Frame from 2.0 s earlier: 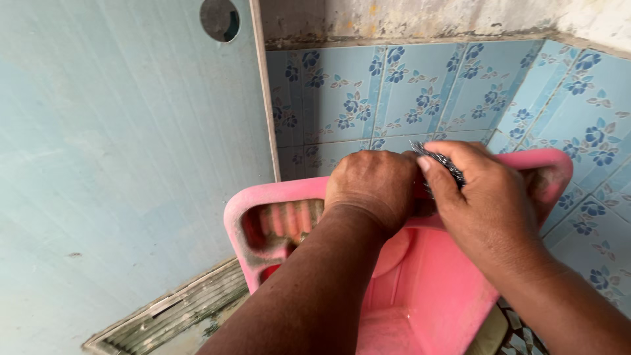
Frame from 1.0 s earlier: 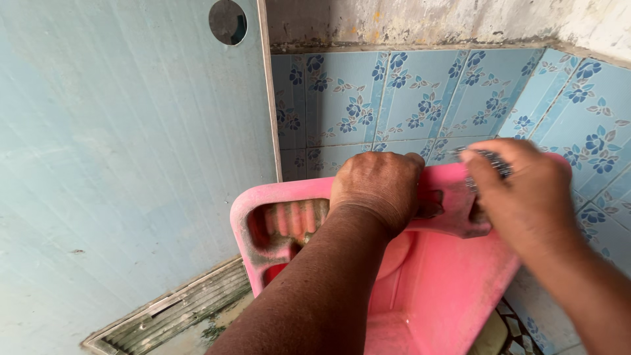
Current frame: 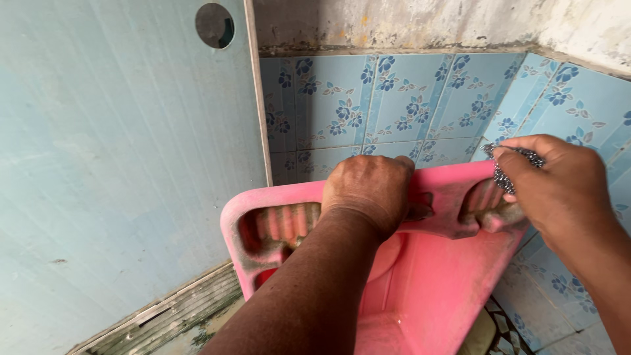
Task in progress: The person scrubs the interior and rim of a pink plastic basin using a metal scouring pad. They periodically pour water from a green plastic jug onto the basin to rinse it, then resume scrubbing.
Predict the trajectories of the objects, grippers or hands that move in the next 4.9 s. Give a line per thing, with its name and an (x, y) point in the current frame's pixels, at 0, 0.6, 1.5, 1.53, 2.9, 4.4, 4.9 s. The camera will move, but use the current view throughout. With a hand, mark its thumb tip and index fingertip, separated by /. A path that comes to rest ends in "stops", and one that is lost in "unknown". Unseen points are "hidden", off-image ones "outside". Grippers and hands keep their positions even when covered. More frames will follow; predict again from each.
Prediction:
metal scouring pad: (513, 166) (473, 168) (487, 169) (499, 168) (447, 168) (539, 164) (512, 165)
right hand: (499, 154)/(497, 151) (455, 163)/(456, 148) (465, 166)/(465, 152) (476, 165)/(476, 153) (420, 177)/(438, 146) (516, 161)/(531, 149) (497, 167)/(506, 150)

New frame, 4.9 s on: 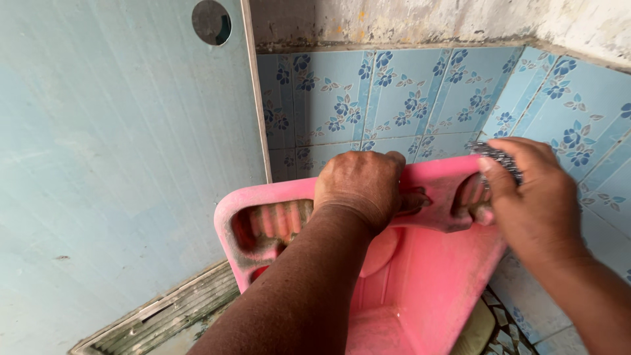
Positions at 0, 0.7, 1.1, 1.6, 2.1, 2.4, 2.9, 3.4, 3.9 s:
pink plastic basin: (380, 268) (381, 271) (377, 271) (379, 270) (379, 271) (381, 270) (377, 276) (374, 271) (357, 271)
metal scouring pad: (501, 163) (484, 168) (521, 159) (483, 165) (480, 162) (496, 166) (491, 168) (488, 170) (478, 172)
left hand: (427, 205)/(389, 178) (426, 206)/(387, 181) (422, 209)/(382, 183) (424, 206)/(383, 182) (424, 206)/(381, 183) (425, 208)/(384, 183) (424, 213)/(382, 185) (423, 209)/(381, 183) (416, 203)/(374, 179)
right hand: (486, 165)/(494, 148) (464, 166)/(467, 152) (495, 159)/(508, 144) (464, 165)/(468, 152) (456, 168)/(460, 149) (470, 163)/(475, 148) (456, 189)/(469, 157) (451, 194)/(470, 160) (441, 193)/(456, 166)

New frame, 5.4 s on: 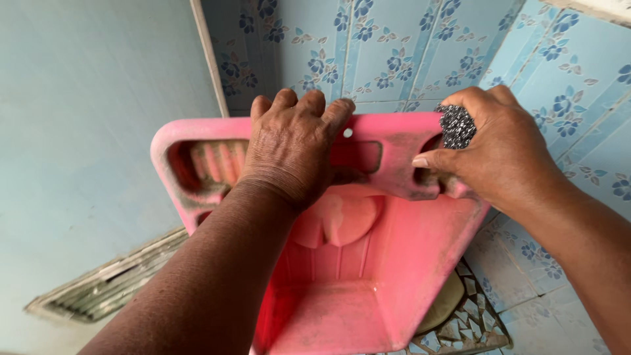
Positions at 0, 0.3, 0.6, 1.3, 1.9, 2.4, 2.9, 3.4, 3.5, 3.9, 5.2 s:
pink plastic basin: (335, 227) (333, 228) (330, 228) (337, 196) (331, 167) (323, 154) stops
metal scouring pad: (456, 127) (456, 127) (457, 122) (457, 88) (447, 62) (424, 51) (404, 116) (394, 125) (397, 124) (414, 127) outside
left hand: (359, 181)/(344, 109) (327, 192)/(358, 91) (315, 193)/(357, 93) (309, 124)/(346, 69) (329, 120)/(359, 46) (322, 100)/(343, 28) (327, 107)/(334, 28) (330, 109)/(335, 28) (333, 106)/(343, 21) (405, 120)/(392, 84) outside
right hand: (423, 164)/(448, 115) (418, 162)/(443, 113) (426, 149)/(439, 109) (432, 113)/(435, 92) (427, 85)/(431, 55) (410, 74)/(417, 27) (385, 134)/(396, 91) (367, 137)/(381, 110) (369, 128)/(383, 110) (440, 81)/(408, 91) outside

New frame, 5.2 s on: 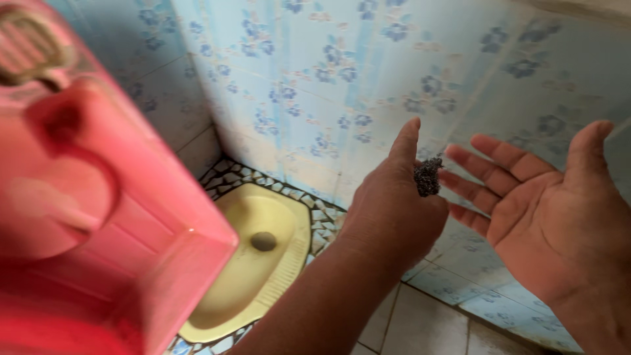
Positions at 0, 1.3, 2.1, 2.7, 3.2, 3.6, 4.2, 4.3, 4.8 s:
metal scouring pad: (427, 177) outside hidden hidden hidden hidden hidden hidden hidden
left hand: (428, 203)/(408, 120) outside unknown

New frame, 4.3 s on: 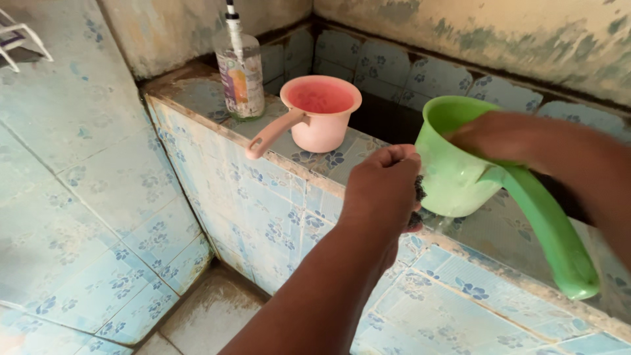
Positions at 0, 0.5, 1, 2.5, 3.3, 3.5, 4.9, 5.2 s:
metal scouring pad: (418, 193) (407, 205) (339, 252) outside outside hidden hidden hidden
green plastic jug: (463, 157) (474, 146) (460, 207) outside outside outside hidden hidden
left hand: (419, 157)/(424, 157) (408, 167)/(413, 165) (330, 221)/(340, 212) outside unknown
right hand: (446, 137)/(454, 154) (518, 157)/(481, 180) (530, 263)/(494, 281) outside outside outside unknown

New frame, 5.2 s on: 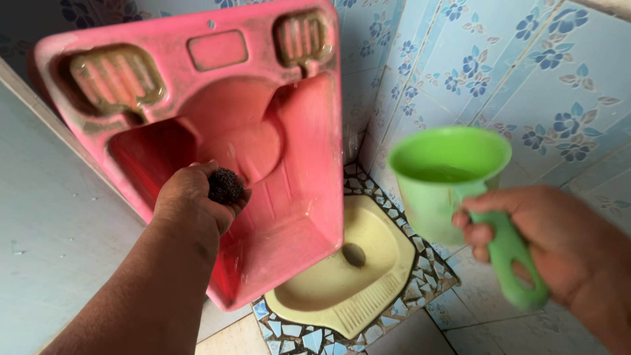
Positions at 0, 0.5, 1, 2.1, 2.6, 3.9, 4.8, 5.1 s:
metal scouring pad: (225, 186) (206, 162) (198, 185) (283, 180) (444, 250) outside hidden hidden
green plastic jug: (449, 182) (326, 82) (391, 193) (490, 260) outside hidden hidden hidden
left hand: (212, 166)/(209, 166) (188, 138)/(189, 141) (179, 165)/(181, 169) (277, 158)/(272, 152) (454, 227)/(445, 210) outside unknown
right hand: (471, 203)/(465, 196) (355, 111)/(338, 108) (399, 227)/(396, 228) (511, 298)/(504, 308) outside unknown

